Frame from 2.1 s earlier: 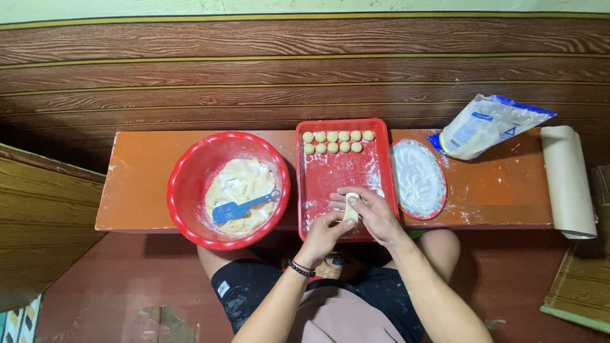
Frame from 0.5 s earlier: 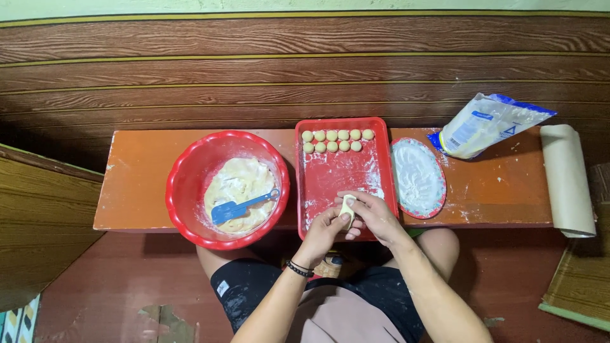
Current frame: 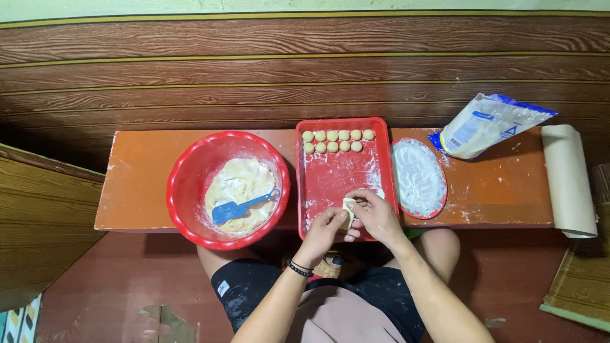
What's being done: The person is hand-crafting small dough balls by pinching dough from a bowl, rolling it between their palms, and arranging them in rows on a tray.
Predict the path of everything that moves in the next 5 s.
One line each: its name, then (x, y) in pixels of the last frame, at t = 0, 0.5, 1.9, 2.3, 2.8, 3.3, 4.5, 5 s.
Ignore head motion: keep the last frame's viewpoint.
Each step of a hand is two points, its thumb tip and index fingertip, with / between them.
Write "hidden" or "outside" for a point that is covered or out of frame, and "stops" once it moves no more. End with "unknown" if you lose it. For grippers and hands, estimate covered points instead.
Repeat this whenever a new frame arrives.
left hand: (345, 211)/(351, 214) (343, 207)/(349, 213) (341, 205)/(347, 214) (339, 208)/(345, 212) (341, 208)/(344, 207) (337, 206)/(343, 202) (336, 210)/(334, 201) (337, 210)/(333, 202)

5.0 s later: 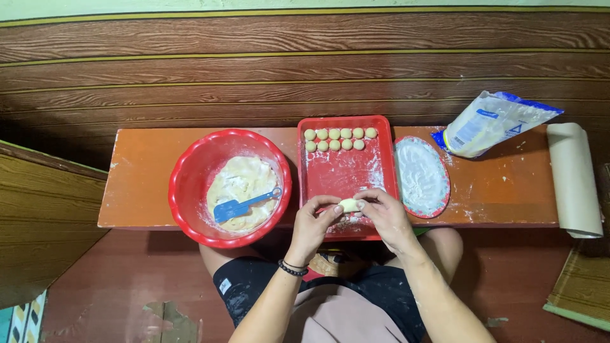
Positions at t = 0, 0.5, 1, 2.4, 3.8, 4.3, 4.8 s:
small piece of pale dough: (350, 205) (348, 202) (345, 198) (346, 208) (342, 205) (330, 207) (323, 211)
left hand: (339, 208)/(336, 200) (339, 206)/(334, 195) (342, 206)/(336, 197) (339, 210)/(336, 201) (352, 213)/(341, 193) (321, 188)/(337, 198) (312, 182)/(320, 209)
right hand: (359, 203)/(357, 195) (357, 204)/(358, 194) (350, 204)/(354, 193) (353, 208)/(352, 200) (351, 205)/(351, 198) (336, 222)/(327, 211) (365, 201)/(357, 192)

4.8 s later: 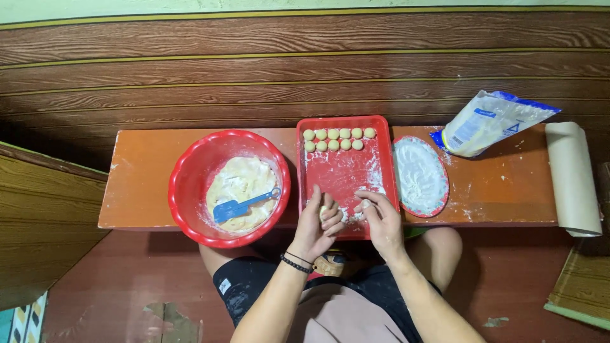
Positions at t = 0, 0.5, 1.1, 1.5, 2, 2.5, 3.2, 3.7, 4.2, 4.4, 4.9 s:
small piece of pale dough: (324, 212) (325, 217) (336, 211) (343, 207) (353, 202) hidden hidden hidden hidden hidden hidden
left hand: (312, 183)/(321, 210) (322, 193)/(327, 185) (332, 197)/(354, 196) (314, 191)/(352, 186) (344, 193)/(358, 179) (322, 193)/(355, 193) (327, 186)/(353, 179) (310, 189)/(344, 175) (320, 194)/(359, 195) (338, 193)/(366, 191) (321, 201)/(352, 207)
right hand: (365, 202)/(357, 193) (367, 203)/(359, 194) (333, 195)/(328, 164) (329, 194)/(328, 158) (391, 165)/(376, 137) (336, 196)/(338, 157) (332, 195)/(329, 156) (316, 243)/(311, 198) (335, 214)/(338, 167) (339, 205)/(336, 161) (335, 200)/(341, 162)

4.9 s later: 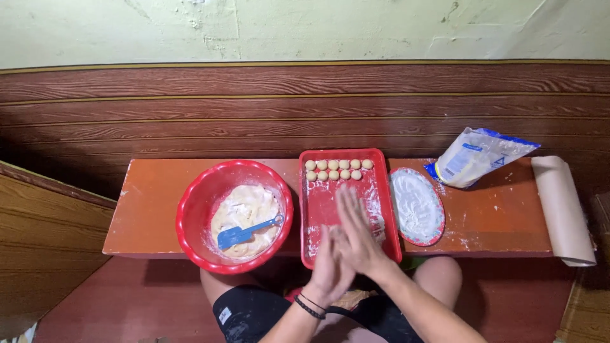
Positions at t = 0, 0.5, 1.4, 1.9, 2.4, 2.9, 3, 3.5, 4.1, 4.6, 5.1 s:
left hand: (321, 227)/(351, 233) (334, 235)/(363, 229) (310, 219)/(345, 208) (298, 211)/(330, 196) (328, 225)/(353, 216) (317, 217)/(351, 208) (338, 216)/(342, 198) (323, 222)/(346, 229) (312, 223)/(347, 210) (323, 212)/(340, 201) (319, 252)/(357, 227)
right hand: (334, 225)/(340, 190) (334, 238)/(332, 200) (308, 277)/(304, 230) (321, 241)/(326, 201) (330, 223)/(331, 190) (312, 262)/(310, 218) (334, 235)/(329, 198) (334, 223)/(330, 188) (310, 273)/(307, 228) (338, 224)/(336, 186) (318, 251)/(314, 207)

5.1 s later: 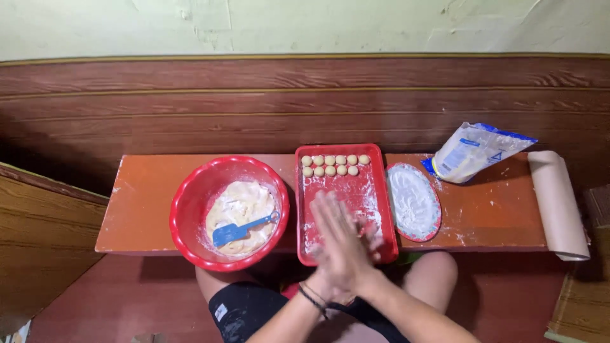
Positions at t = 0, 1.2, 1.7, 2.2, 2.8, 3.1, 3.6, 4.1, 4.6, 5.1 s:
small piece of pale dough: hidden hidden (334, 241) (339, 238) (346, 234) (335, 240) (336, 235) (337, 231) (335, 235) (329, 234)
left hand: (317, 248)/(354, 222) (302, 206)/(335, 192) (304, 217)/(342, 204) (326, 225)/(353, 214) (338, 218)/(355, 210) (314, 215)/(344, 205) (348, 230)/(363, 217) (323, 208)/(350, 221) (320, 205)/(347, 208) (322, 208)/(334, 204)
right hand: (316, 247)/(312, 203) (310, 255)/(306, 215) (326, 242)/(323, 201) (336, 219)/(338, 183) (339, 211)/(340, 176) (326, 236)/(326, 201) (352, 203)/(354, 173) (342, 243)/(335, 221) (333, 243)/(331, 225) (341, 232)/(337, 205)

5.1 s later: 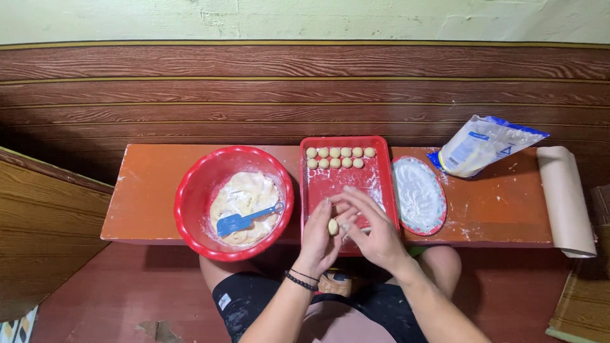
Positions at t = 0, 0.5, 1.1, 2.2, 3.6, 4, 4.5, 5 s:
left hand: (326, 201)/(338, 197) (334, 217)/(360, 216) (305, 200)/(341, 192) (311, 205)/(343, 191) (344, 224)/(354, 200) (301, 195)/(337, 179) (336, 217)/(330, 188) (323, 216)/(347, 198)
right hand: (344, 224)/(341, 197) (334, 215)/(337, 178) (304, 262)/(303, 217) (322, 234)/(323, 192) (331, 245)/(330, 195) (312, 262)/(305, 208) (325, 244)/(319, 204) (321, 234)/(322, 184)

